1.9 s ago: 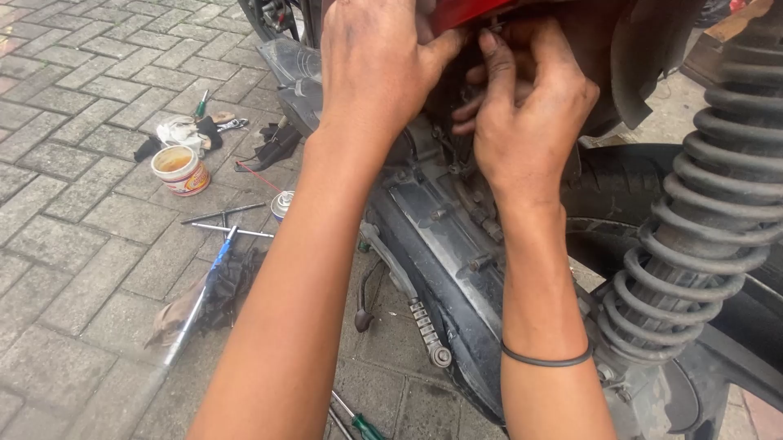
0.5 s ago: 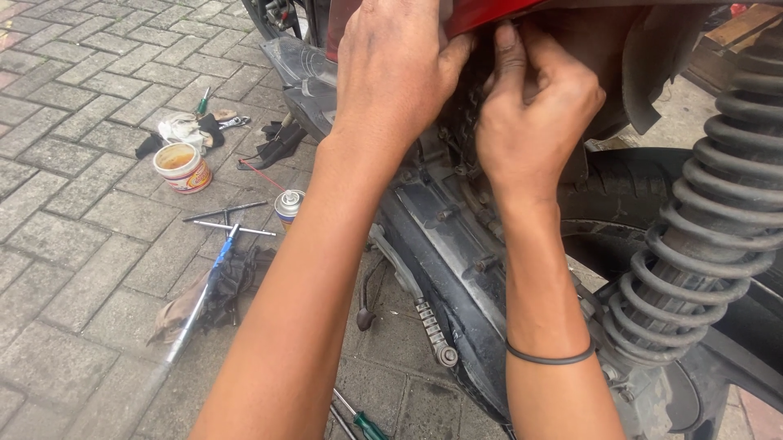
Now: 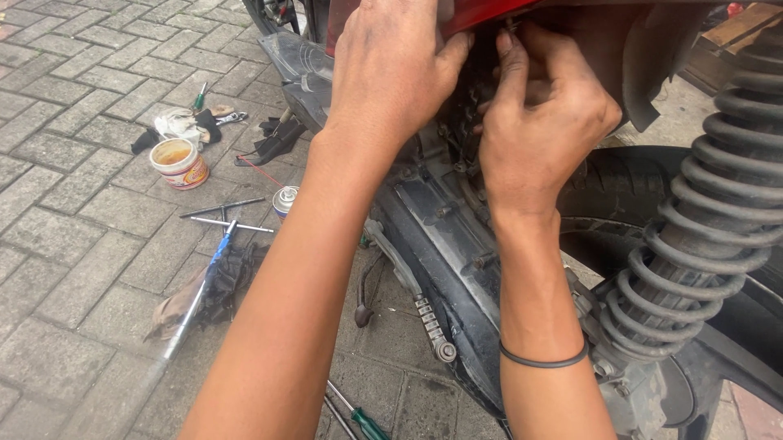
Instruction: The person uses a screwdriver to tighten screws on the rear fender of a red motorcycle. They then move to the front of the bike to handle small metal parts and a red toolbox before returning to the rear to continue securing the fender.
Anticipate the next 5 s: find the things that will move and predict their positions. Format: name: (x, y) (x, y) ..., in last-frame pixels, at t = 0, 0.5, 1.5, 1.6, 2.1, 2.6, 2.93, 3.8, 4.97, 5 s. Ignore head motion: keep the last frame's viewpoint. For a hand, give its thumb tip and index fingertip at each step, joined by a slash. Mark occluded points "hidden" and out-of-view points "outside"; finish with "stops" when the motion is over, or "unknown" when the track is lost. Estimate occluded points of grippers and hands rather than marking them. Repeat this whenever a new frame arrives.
green-handled screwdriver: (356, 413) (356, 413) (359, 396) (379, 374) (523, 202) (536, 178) (532, 179) (534, 175) (548, 186) (548, 180)
red motorcycle side panel: (477, 12) (481, 6) (377, 48) stops
small metal screw: (510, 24) (508, 18) hidden hidden hidden (517, 41) (507, 43) (512, 41) hidden hidden
left hand: (461, 35)/(433, 7) (446, 56)/(435, 10) (365, 327)/(372, 299) (398, 247)/(413, 214) (535, 39)/(541, 51) (526, 63)/(517, 48) (519, 63)/(529, 43) (523, 62)/(533, 52) (517, 72)/(520, 60) (523, 64)/(522, 58)
right hand: (513, 32)/(510, 37) (502, 23)/(497, 42) (387, 432)/(393, 400) (422, 405)/(434, 368) (498, 229)/(517, 207) (521, 207)/(543, 176) (519, 209)/(544, 179) (544, 197)/(512, 195) (511, 195)/(529, 190) (512, 196)/(527, 189)

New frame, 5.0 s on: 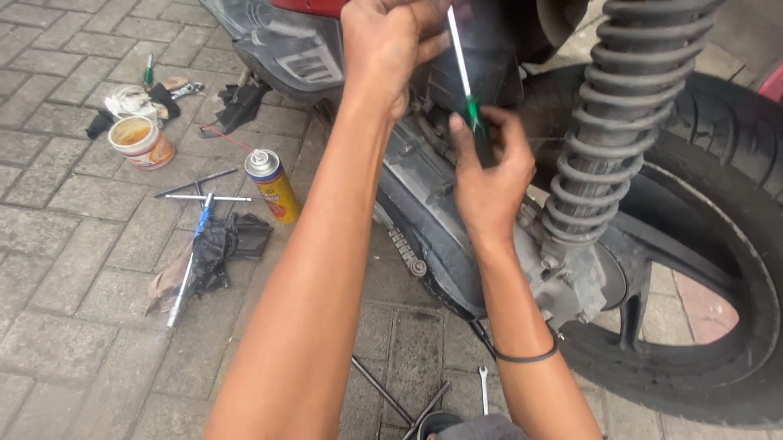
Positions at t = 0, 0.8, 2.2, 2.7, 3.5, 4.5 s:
green-handled screwdriver: (469, 98) (500, 117) (458, 97) (475, 90) (392, 149) outside
red motorcycle side panel: (312, 6) (312, 6) (312, 6) (312, 6) (312, 6) outside
left hand: (452, 2)/outside outside outside outside outside/(383, 11) outside
right hand: (456, 126)/(471, 120) (497, 130)/(495, 133) (457, 157)/(471, 126) (466, 152)/(497, 111) (392, 223)/(393, 212) outside

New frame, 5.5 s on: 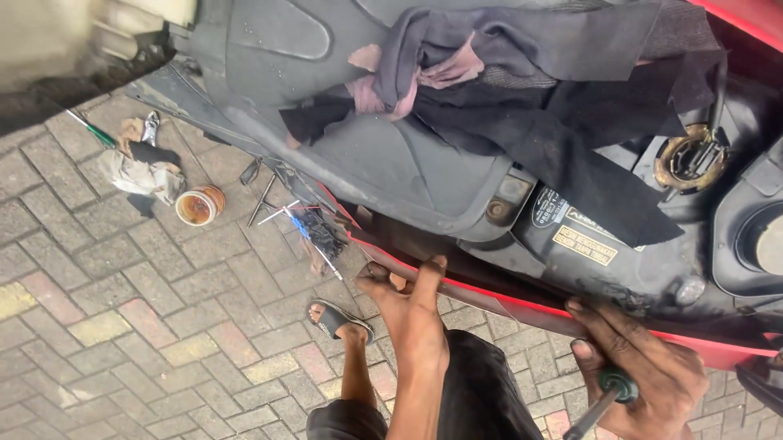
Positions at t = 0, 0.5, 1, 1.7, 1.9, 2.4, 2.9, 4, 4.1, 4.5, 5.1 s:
green-handled screwdriver: (609, 396) (599, 409) outside outside outside hidden hidden hidden hidden hidden outside
red motorcycle side panel: (514, 306) (501, 319) (276, 281) (276, 281) (276, 281) hidden hidden hidden hidden hidden hidden
left hand: (435, 262)/(374, 255) (440, 264)/(388, 261) (162, 432)/(177, 438) outside outside unknown
right hand: (578, 338)/(579, 312) (571, 350)/(580, 319) outside outside outside unknown

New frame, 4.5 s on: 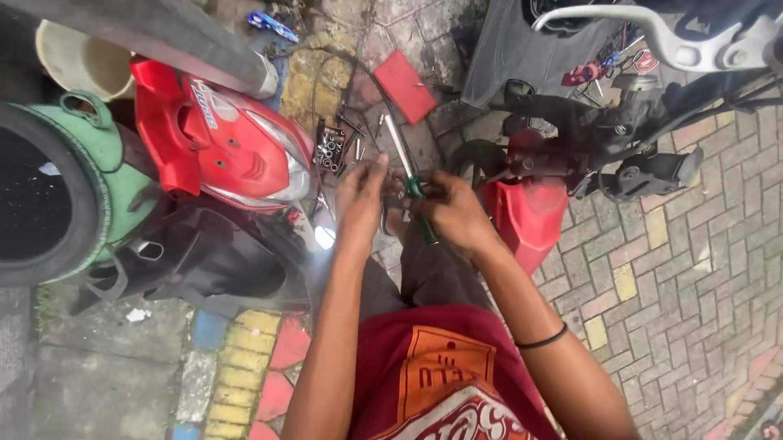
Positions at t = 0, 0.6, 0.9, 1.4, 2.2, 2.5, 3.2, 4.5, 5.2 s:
green-handled screwdriver: (410, 177) (465, 131) (465, 114) (477, 111) (461, 126) (461, 114) (459, 125) (463, 133) (459, 109)
left hand: (389, 157)/(392, 164) (430, 95)/(430, 93) (433, 76)/(439, 77) (433, 89)/(433, 87) (476, 98)/(479, 92) (444, 96)/(445, 96) (449, 100)/(450, 99) (432, 128)/(434, 125) (423, 119)/(424, 113)
right hand: (402, 206)/(406, 182) (454, 132)/(459, 127) (456, 105)/(462, 116) (468, 101)/(471, 106) (453, 126)/(454, 128) (458, 108)/(460, 114) (451, 116)/(457, 118) (452, 120)/(455, 119) (454, 109)/(457, 111)

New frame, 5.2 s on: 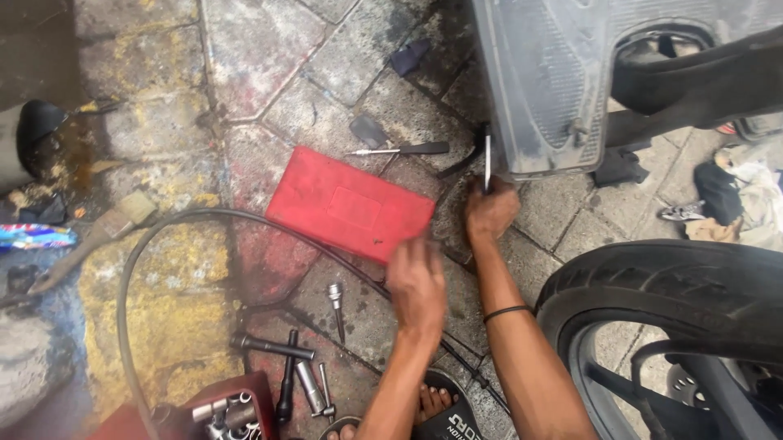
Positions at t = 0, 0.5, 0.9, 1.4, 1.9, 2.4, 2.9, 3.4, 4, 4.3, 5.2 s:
green-handled screwdriver: (488, 174) (456, 234) (461, 235) (474, 242) (474, 244) (474, 245) (470, 260) (465, 327) (334, 346) outside outside
handful of screws and bolts: (575, 128) (575, 128) (575, 128) (575, 128) hidden hidden hidden hidden hidden outside hidden
left hand: (427, 243)/(422, 229) (391, 237)/(391, 230) (525, 116)/(533, 129) (578, 125)/(564, 133) (685, 76)/(629, 29) (589, 154)/(562, 139) (560, 149)/(613, 133) (532, 261)/(520, 229) outside outside outside
right hand: (477, 179)/(486, 181) (440, 255)/(451, 249) (447, 245)/(459, 241) (459, 242)/(465, 242) (450, 246)/(455, 245) (455, 259)/(461, 252) (456, 258)/(457, 256) (452, 303)/(449, 297) (321, 372)/(325, 367) outside outside

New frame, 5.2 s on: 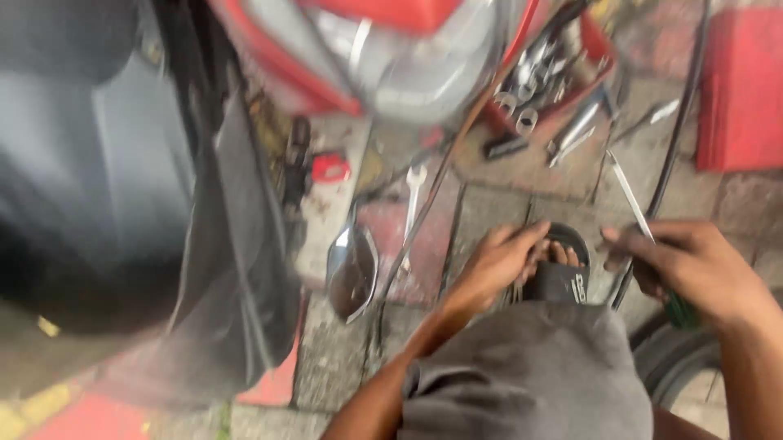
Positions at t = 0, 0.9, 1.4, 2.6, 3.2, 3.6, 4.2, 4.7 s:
green-handled screwdriver: (650, 238) (532, 307) (527, 331) (521, 341) (539, 345) (553, 357) (527, 375) (524, 361)
handful of screws and bolts: hidden (431, 320) (456, 326) (462, 339) (463, 343) (454, 355) (456, 350) (455, 338)
left hand: (553, 208)/(542, 248) (374, 289)/(436, 258) (396, 283)/(469, 258) (403, 288)/(484, 275) (417, 300)/(483, 278) (447, 318)/(486, 291) (385, 298)/(480, 280) (403, 289)/(469, 266)
right hand: (595, 217)/(594, 247) (465, 328)/(464, 308) (472, 343)/(469, 317) (475, 338)/(476, 327) (488, 342)/(485, 337) (502, 349)/(490, 349) (477, 368)/(479, 346) (476, 359)/(479, 341)

